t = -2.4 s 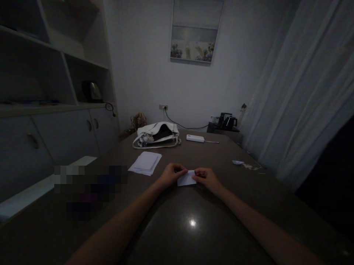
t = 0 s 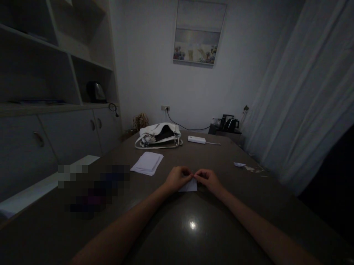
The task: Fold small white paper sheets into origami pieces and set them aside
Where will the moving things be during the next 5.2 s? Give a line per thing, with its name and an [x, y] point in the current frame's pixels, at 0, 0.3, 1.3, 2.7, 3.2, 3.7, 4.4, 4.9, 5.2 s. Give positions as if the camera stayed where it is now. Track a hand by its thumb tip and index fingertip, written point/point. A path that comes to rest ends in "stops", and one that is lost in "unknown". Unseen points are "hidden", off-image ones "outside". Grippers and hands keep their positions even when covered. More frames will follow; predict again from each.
small folded white paper: [189, 185] [191, 180] [194, 178] [187, 173] [190, 178] [191, 180] [191, 179] [192, 175] [194, 172]
left hand: [193, 176]/[193, 176] [189, 172]/[189, 174] [189, 169]/[187, 172] [184, 168]/[182, 170] [188, 172]/[189, 172] [188, 175]/[189, 174] [184, 172]/[184, 170] [180, 165]/[181, 164] [192, 179]/[190, 165]
right hand: [194, 176]/[195, 178] [197, 173]/[198, 175] [201, 171]/[202, 173] [202, 171]/[201, 173] [195, 176]/[195, 176] [195, 178]/[196, 182] [199, 175]/[202, 180] [199, 171]/[200, 174] [200, 168]/[201, 172]

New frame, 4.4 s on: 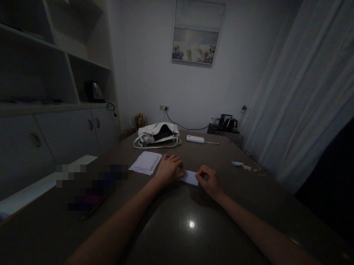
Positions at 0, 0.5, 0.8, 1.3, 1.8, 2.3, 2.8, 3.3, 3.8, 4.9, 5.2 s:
small folded white paper: [189, 177] [190, 174] [192, 171] [196, 172] [197, 173] [194, 178] stops
left hand: [182, 171]/[182, 169] [178, 164]/[179, 163] [190, 177]/[189, 164] [186, 177]/[191, 168] [193, 173]/[193, 176] [193, 172]/[190, 173] [193, 171]/[190, 172] [193, 172]/[191, 172] [191, 169]/[189, 176] [192, 172]/[189, 177] [193, 172]/[189, 178]
right hand: [197, 174]/[200, 179] [198, 170]/[198, 173] [198, 167]/[199, 170] [200, 166]/[200, 167] [195, 169]/[195, 169] [194, 172]/[193, 171] [193, 173]/[192, 173] [195, 171]/[193, 173] [195, 170]/[194, 172] stops

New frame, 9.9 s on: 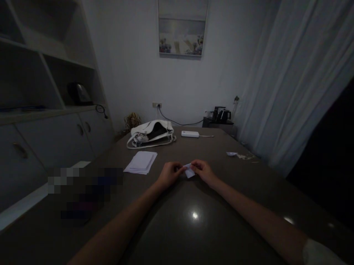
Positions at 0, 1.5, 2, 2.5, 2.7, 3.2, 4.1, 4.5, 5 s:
left hand: [186, 167]/[183, 172] [185, 165]/[183, 174] [188, 166]/[183, 176] [188, 167]/[184, 178] [189, 169]/[184, 180] [190, 172]/[185, 182] [191, 176]/[188, 182] [186, 165]/[185, 173] [189, 173]/[189, 177]

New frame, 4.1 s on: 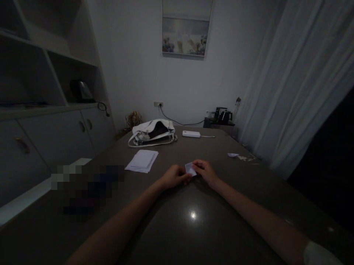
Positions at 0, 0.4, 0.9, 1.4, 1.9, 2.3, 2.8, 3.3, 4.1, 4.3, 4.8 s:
small folded white paper: [190, 169] [189, 166] [190, 176] [189, 177] [189, 174] [186, 169] [188, 174] [188, 175] [190, 171] stops
left hand: [192, 175]/[188, 182] [187, 165]/[185, 173] [190, 173]/[189, 177] [190, 171]/[190, 175] [189, 171]/[187, 175] [185, 166]/[183, 171] [187, 169]/[189, 169] [188, 170]/[187, 170] [185, 166]/[185, 166] [184, 167]/[184, 168] [186, 168]/[185, 169]

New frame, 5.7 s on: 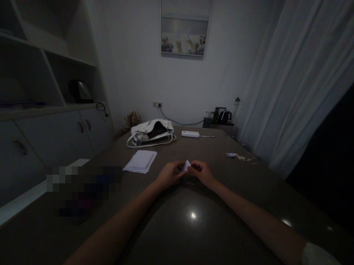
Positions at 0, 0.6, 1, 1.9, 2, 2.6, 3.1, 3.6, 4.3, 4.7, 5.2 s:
small folded white paper: [187, 166] [189, 166] [186, 169] [183, 175] stops
left hand: [188, 173]/[188, 165] [186, 167]/[189, 164] [184, 165]/[185, 166] [181, 174]/[180, 169] [181, 174]/[180, 169] [182, 172]/[183, 172] [182, 175]/[185, 175] stops

